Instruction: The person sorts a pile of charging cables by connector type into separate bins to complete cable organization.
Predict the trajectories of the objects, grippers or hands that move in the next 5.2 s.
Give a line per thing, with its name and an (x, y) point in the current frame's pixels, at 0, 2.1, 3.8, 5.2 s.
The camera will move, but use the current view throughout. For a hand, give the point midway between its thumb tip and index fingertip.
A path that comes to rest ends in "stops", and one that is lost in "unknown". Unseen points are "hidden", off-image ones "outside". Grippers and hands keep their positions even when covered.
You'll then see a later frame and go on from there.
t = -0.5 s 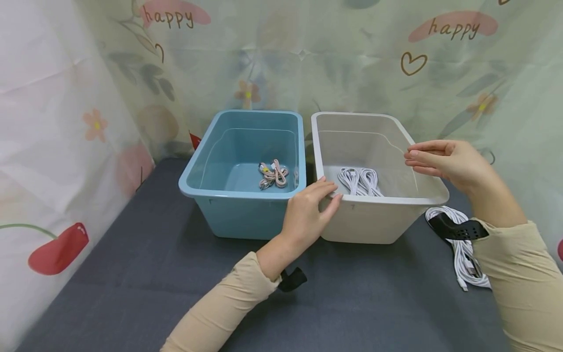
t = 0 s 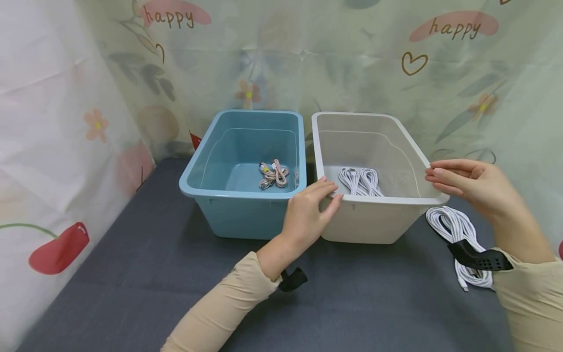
coiled white cable: (463, 242) hidden (459, 222) (476, 185)

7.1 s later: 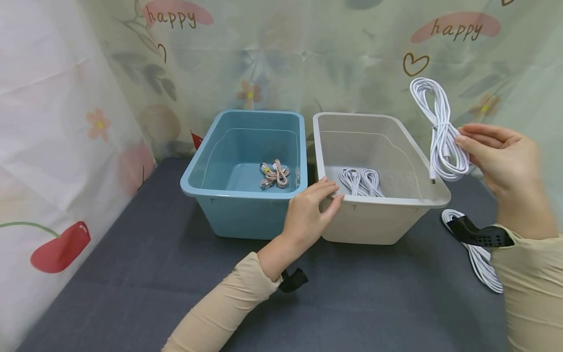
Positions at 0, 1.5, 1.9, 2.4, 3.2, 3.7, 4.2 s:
coiled white cable: (442, 130) (372, 129) (366, 130) (357, 130) (350, 135) (341, 180) (341, 180)
right hand: (450, 136) (380, 127) (373, 128) (365, 127) (357, 132) (352, 136) (357, 130)

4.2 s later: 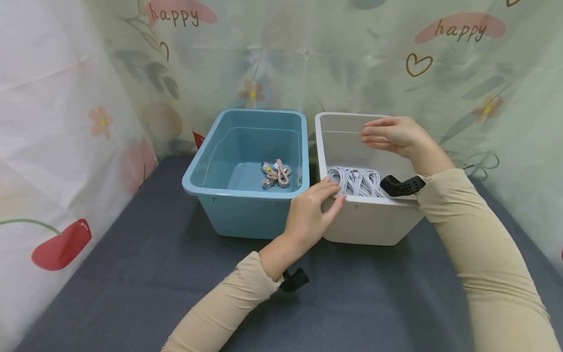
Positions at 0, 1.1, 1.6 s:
right hand: (360, 130) (403, 154) (437, 171)

